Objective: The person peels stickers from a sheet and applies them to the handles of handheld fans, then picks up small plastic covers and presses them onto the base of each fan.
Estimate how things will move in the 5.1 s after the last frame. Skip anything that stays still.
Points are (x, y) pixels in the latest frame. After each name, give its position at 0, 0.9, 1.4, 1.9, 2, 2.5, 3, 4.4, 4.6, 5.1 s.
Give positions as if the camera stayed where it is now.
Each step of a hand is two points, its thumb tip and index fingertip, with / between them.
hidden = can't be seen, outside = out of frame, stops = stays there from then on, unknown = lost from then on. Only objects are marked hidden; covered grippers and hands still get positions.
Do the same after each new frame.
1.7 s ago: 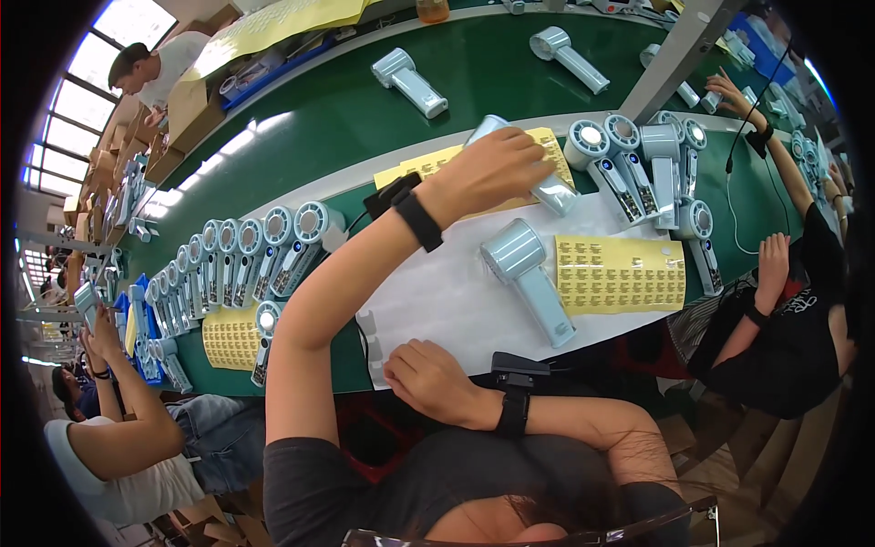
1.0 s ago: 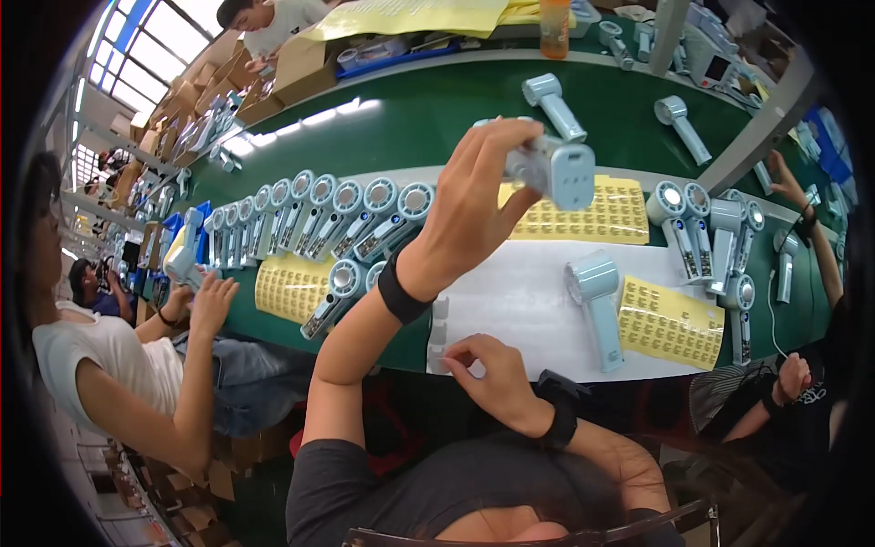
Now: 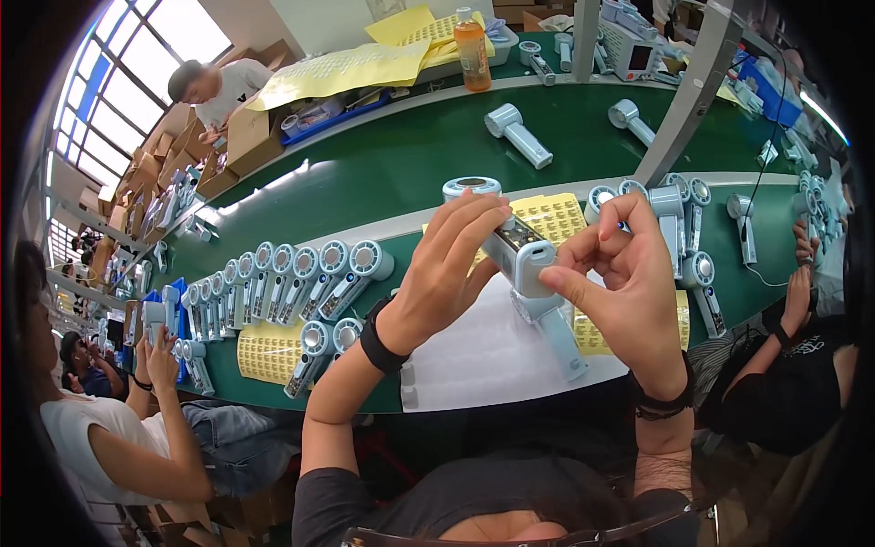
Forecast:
light blue handheld fan: (498, 230) (504, 220) (458, 155) (523, 160) stops
light blue handheld fan: (552, 330) (552, 330) (552, 330) (552, 330) (557, 326) (539, 271) (546, 270) (460, 134) (584, 119) (584, 119)
small gray plastic cover: (539, 279) (545, 262) hidden hidden hidden hidden hidden hidden hidden hidden
small gray plastic cover: hidden hidden hidden hidden hidden (481, 397) (574, 305) hidden hidden hidden
left hand: (492, 256)/(509, 211) (498, 246)/(511, 198) (465, 164)/(484, 153) (550, 303)/(567, 292) (560, 339)/(577, 328) (527, 298)/(552, 260) (532, 294)/(567, 252) (476, 151)/(484, 140) (449, 218)/(453, 182) (339, 394)/(320, 387)
right hand: (541, 277)/(596, 231) (555, 246)/(602, 222) (431, 365)/(423, 349) (415, 360)/(408, 338) (410, 365)/(404, 347) (491, 398)/(497, 386) (582, 301)/(626, 263) (534, 297)/(546, 288) (525, 314)/(534, 304) (431, 377)/(424, 365)

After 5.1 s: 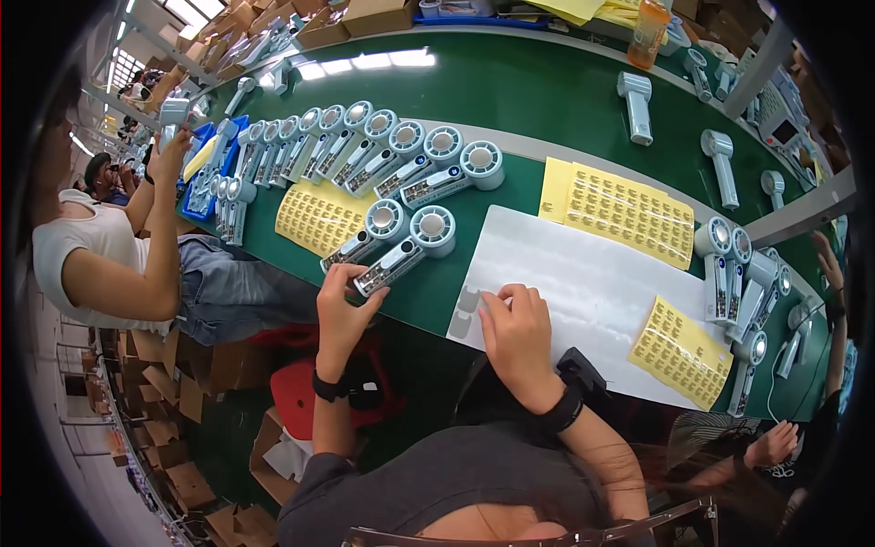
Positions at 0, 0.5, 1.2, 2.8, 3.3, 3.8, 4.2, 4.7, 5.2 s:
light blue handheld fan: (407, 250) (380, 253) (476, 251) (588, 223) stops
light blue handheld fan: (366, 235) (366, 235) (366, 235) (366, 235) (352, 262) (403, 266) (438, 280) (501, 288) (509, 287)
small gray plastic cover: (468, 301) (468, 301) (507, 298) hidden hidden hidden hidden hidden hidden
small gray plastic cover: (461, 325) (461, 325) (461, 325) (461, 325) (461, 325) (461, 325) (487, 327) (532, 321) (526, 326)
left hand: (378, 289)/(361, 274) (376, 253)/(342, 227) (517, 286)/(509, 247) (361, 251)/(338, 226) (340, 266)/(310, 249) (398, 266)/(357, 249) (474, 287)/(443, 267) (530, 294)/(502, 281) (541, 297)/(514, 298)
right hand: (488, 312)/(488, 297) (474, 306)/(477, 296) (518, 293)/(561, 255) (484, 328)/(486, 314) (464, 337)/(467, 326) (461, 328)/(464, 321) (495, 328)/(507, 321) (542, 320)/(579, 285) (533, 326)/(585, 296)

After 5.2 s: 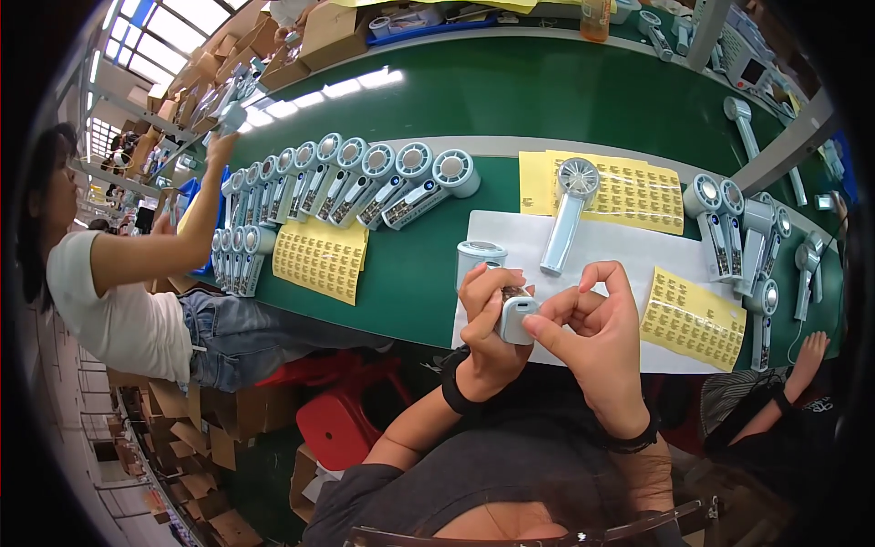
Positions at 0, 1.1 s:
light blue handheld fan: (498, 290) (575, 266)
left hand: (535, 293)/(504, 299) (593, 310)/(608, 310)
right hand: (527, 324)/(576, 284) (618, 317)/(644, 303)

